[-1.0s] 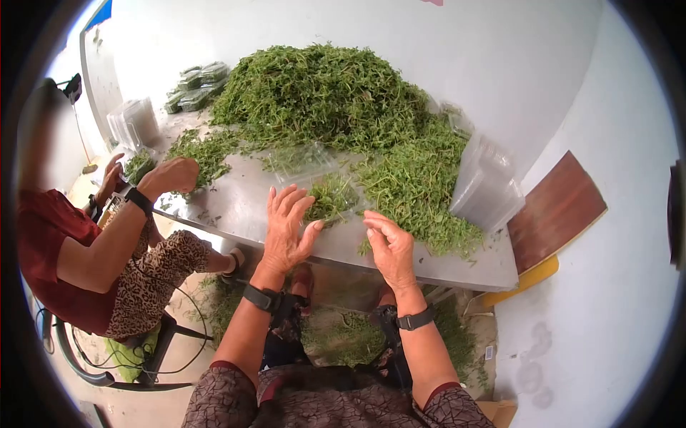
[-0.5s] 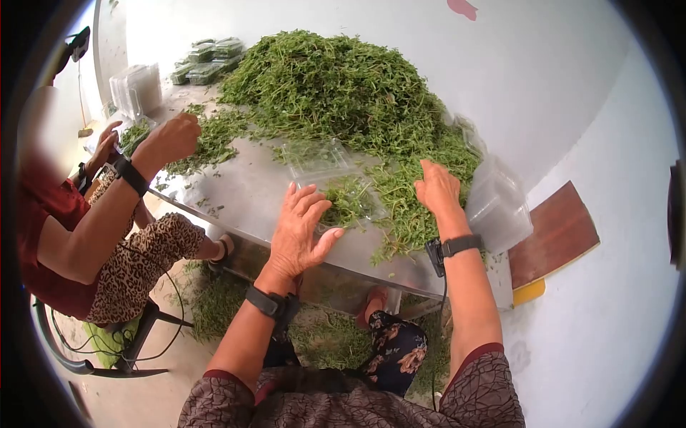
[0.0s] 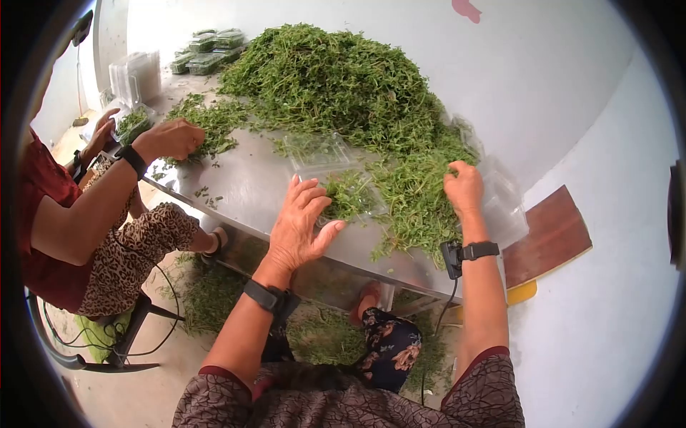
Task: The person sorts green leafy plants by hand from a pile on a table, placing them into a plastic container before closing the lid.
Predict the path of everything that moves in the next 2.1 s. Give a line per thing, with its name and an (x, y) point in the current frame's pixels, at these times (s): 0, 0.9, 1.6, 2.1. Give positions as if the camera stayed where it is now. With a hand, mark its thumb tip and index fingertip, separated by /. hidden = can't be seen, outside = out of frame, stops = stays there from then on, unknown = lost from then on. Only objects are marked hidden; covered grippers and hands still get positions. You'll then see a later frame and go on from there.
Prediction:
bunch of green leafy sprigs: (442, 171) (430, 132) (356, 194) (347, 194)
left hand: (341, 225)/(328, 200) (339, 223)/(327, 200) (341, 223)/(327, 182) (338, 224)/(335, 203)
right hand: (449, 176)/(449, 166) (455, 134)/(455, 130) (390, 198)/(382, 185) (368, 204)/(363, 196)

